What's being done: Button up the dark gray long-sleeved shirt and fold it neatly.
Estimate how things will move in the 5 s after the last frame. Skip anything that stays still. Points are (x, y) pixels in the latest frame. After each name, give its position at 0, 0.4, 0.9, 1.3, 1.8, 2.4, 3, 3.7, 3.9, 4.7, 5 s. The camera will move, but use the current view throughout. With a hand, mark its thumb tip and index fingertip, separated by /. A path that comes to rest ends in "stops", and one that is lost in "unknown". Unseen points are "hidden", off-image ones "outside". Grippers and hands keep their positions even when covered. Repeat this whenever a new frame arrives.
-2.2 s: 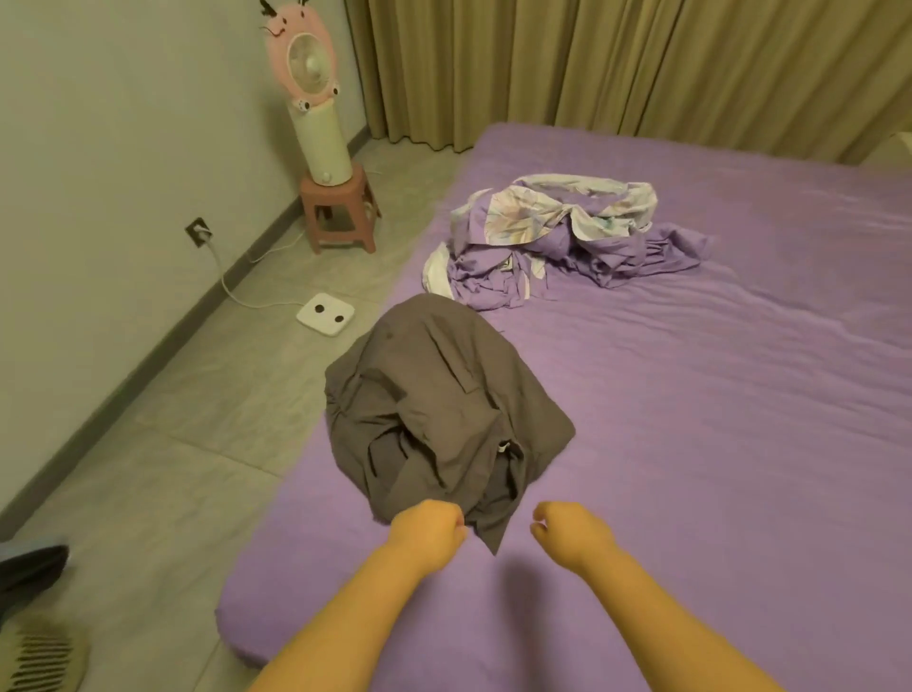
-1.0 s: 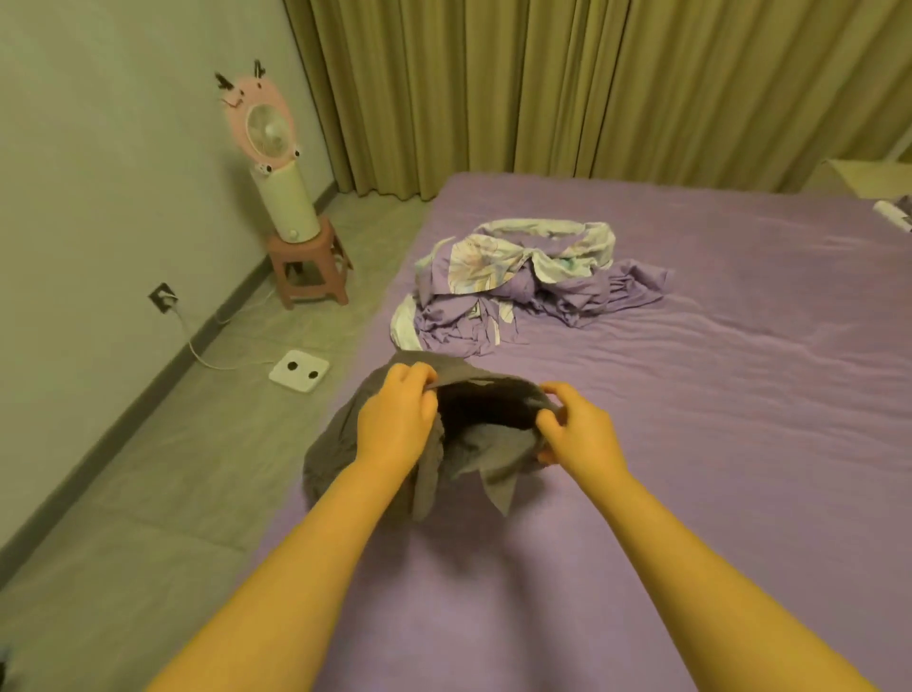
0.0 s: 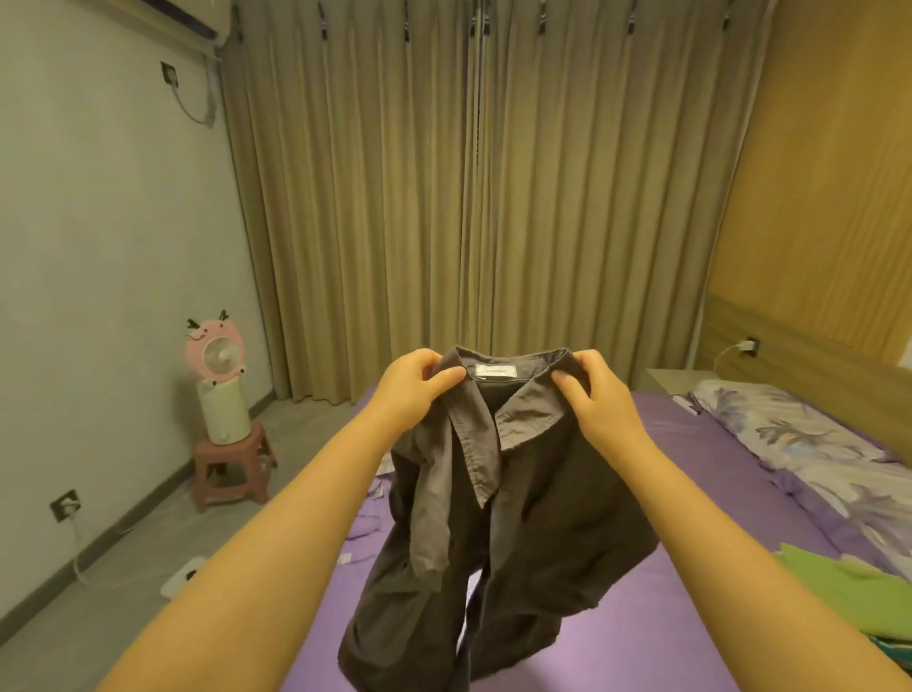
dark gray button-up shirt: (492, 528) (519, 571) (510, 627) outside outside outside (611, 653) (600, 649) (606, 660) (588, 646) (574, 641)
left hand: (461, 367)/(452, 377) (466, 379)/(451, 398) (489, 405)/(480, 418) (567, 457)/(542, 469) (664, 541)/(639, 555) (562, 580)/(560, 583) (550, 560)/(547, 559) (528, 603)/(533, 610) (533, 613)/(534, 617) (513, 595)/(498, 571) (471, 583)/(471, 562)
right hand: (555, 370)/(557, 368) (555, 396)/(564, 390) (573, 424)/(603, 427) (676, 485)/(721, 501) (758, 543)/(825, 535) (647, 598)/(644, 590) (615, 567)/(619, 563) (561, 628)/(564, 639) (539, 597)/(528, 594) (551, 596)/(534, 594) (519, 604)/(509, 584)

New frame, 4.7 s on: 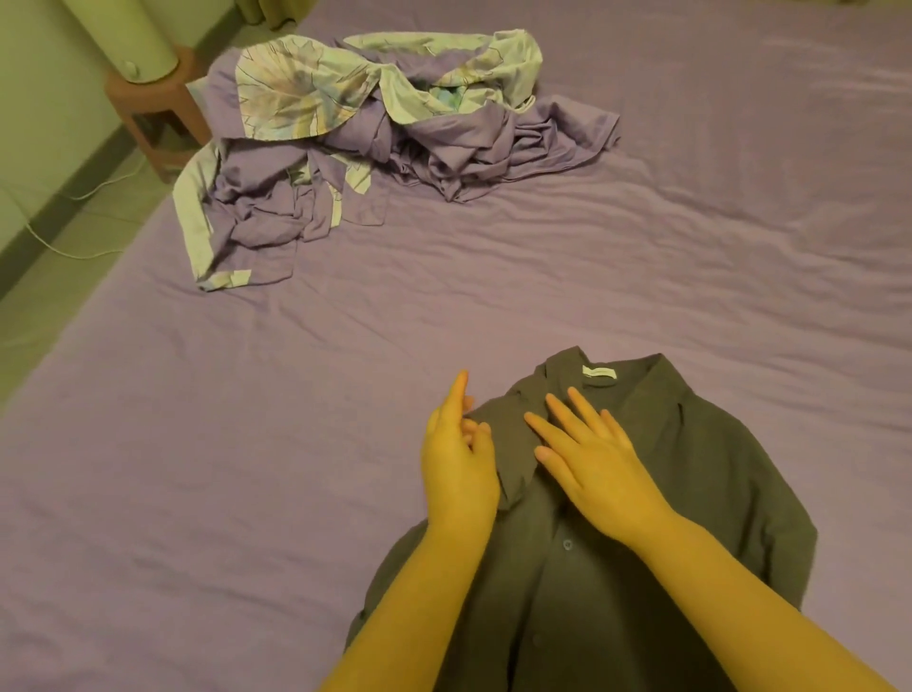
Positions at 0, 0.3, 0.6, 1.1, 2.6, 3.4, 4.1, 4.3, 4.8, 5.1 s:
dark gray button-up shirt: (598, 564) (574, 527) (550, 514) (568, 529) (564, 523) (599, 514) (583, 527) (588, 526) (561, 563) (561, 563)
left hand: (473, 416)/(455, 366) (407, 369)/(416, 333) (382, 377)/(394, 362) (462, 426)/(456, 390) (781, 481)/(760, 430) (769, 497)/(747, 418) (560, 448)/(560, 432) (598, 386)/(589, 376) (634, 505)/(630, 457) (622, 561)/(621, 511)
right hand: (548, 448)/(526, 404) (482, 434)/(484, 378) (486, 429)/(503, 414) (489, 433)/(505, 410) (767, 477)/(757, 451) (750, 472)/(746, 448) (628, 455)/(627, 429) (620, 410)/(619, 408) (644, 555)/(646, 513) (650, 644)/(652, 611)

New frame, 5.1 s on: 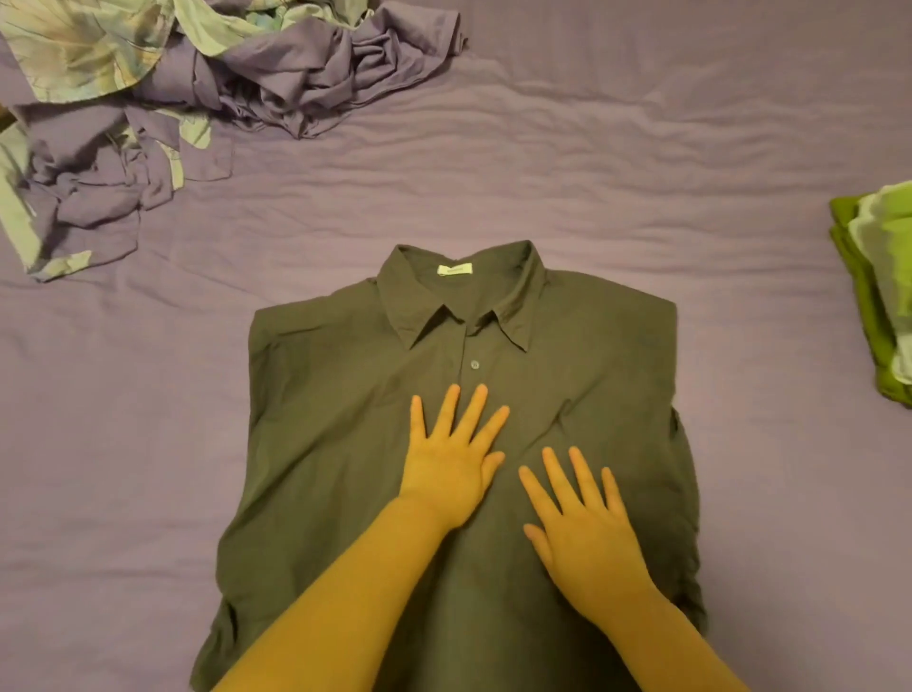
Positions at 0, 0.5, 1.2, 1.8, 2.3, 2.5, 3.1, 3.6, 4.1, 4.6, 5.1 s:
dark gray button-up shirt: (459, 478) (459, 478) (440, 462) (457, 475) (452, 468) (466, 473) (474, 457) (493, 477) (514, 484) (501, 498) (504, 491)
left hand: (499, 449)/(498, 404) outside/(628, 653) (623, 605)/(622, 588) (682, 649)/(671, 609) outside outside outside outside outside/(231, 671) outside outside
right hand: (529, 517)/(542, 491) outside/(692, 649) (739, 686)/(748, 677) outside/(820, 633) outside outside outside/(579, 684) outside outside/(383, 681) outside/(415, 674) outside

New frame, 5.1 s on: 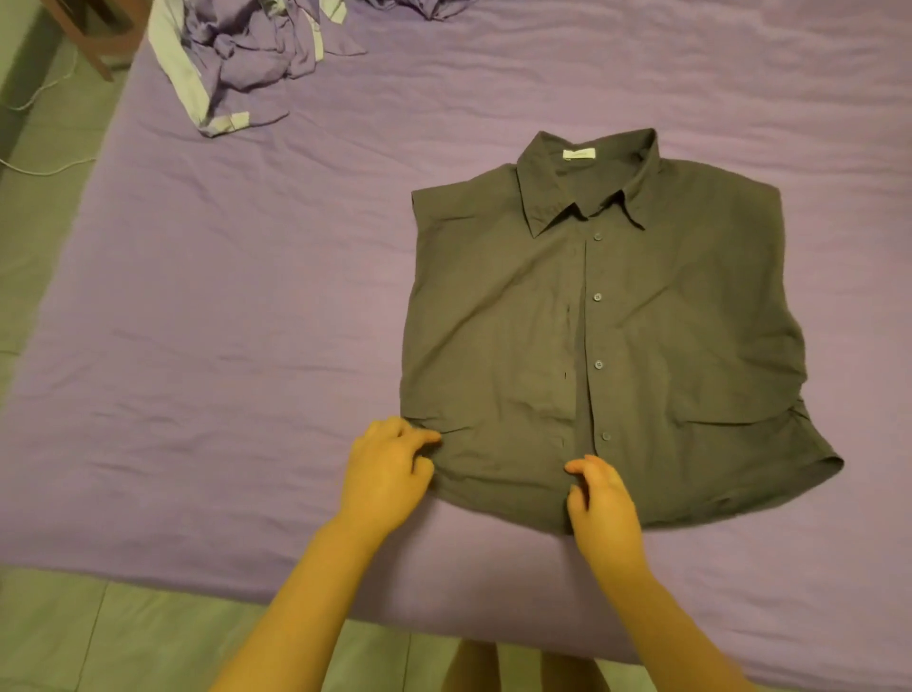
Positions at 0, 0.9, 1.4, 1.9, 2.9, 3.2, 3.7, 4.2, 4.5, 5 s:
dark gray button-up shirt: (604, 342) (603, 339) (607, 341) (605, 342) (601, 330) (597, 314) (600, 306) stops
left hand: (425, 457)/(437, 441) (593, 438)/(562, 426) (598, 439)/(593, 442) (583, 425)/(589, 430) (583, 293)/(590, 263) (577, 226)/(602, 185) (575, 206)/(583, 192) (587, 230)/(587, 228) (587, 233)/(586, 235) (594, 227)/(595, 228)
right hand: (577, 486)/(567, 468) (615, 435)/(608, 411) (608, 434)/(595, 423) (609, 428)/(600, 430) (607, 305)/(603, 283) (607, 242)/(603, 230) (596, 239)/(592, 235) stops

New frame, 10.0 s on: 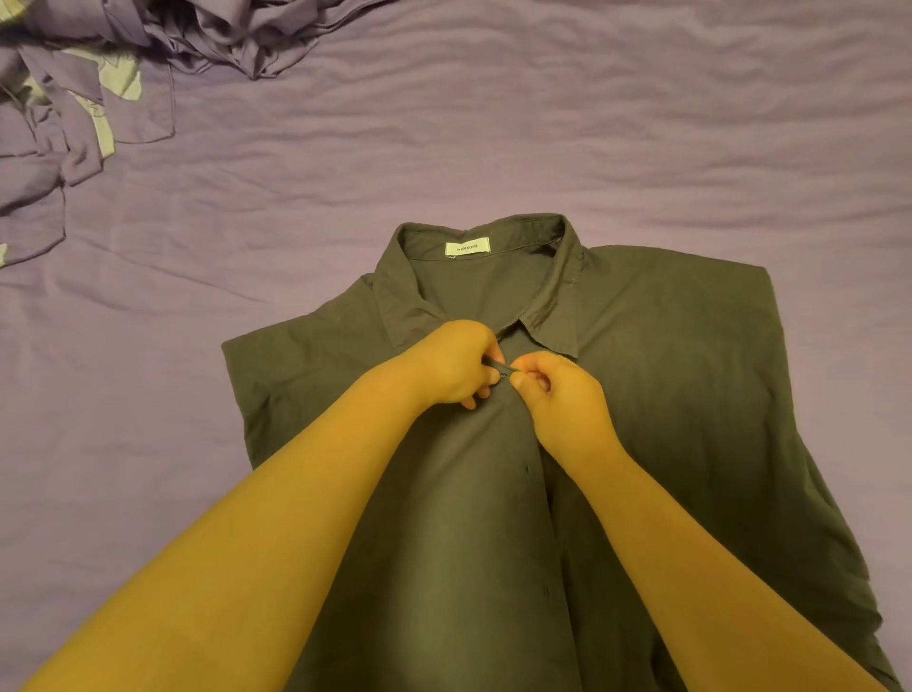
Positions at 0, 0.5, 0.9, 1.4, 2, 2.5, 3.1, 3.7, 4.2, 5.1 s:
dark gray button-up shirt: (533, 488) (533, 490) (532, 491) (534, 491) (536, 490) (537, 525) (535, 537) (533, 528) stops
left hand: (493, 370)/(498, 366) (496, 371)/(500, 371) (503, 373)/(504, 378) (496, 376)/(501, 369) (512, 387)/(505, 366) (533, 487)/(513, 472) (490, 471)/(495, 469) (495, 480)/(501, 479) (499, 483)/(501, 471) (525, 477)/(513, 482)
right hand: (521, 368)/(512, 362) (515, 368)/(508, 366) (517, 376)/(509, 371) (522, 371)/(511, 366) (525, 372)/(509, 364) (553, 498)/(558, 452) (543, 484)/(531, 464) (526, 473)/(517, 478) (525, 469)/(517, 472) (518, 480)/(515, 460)

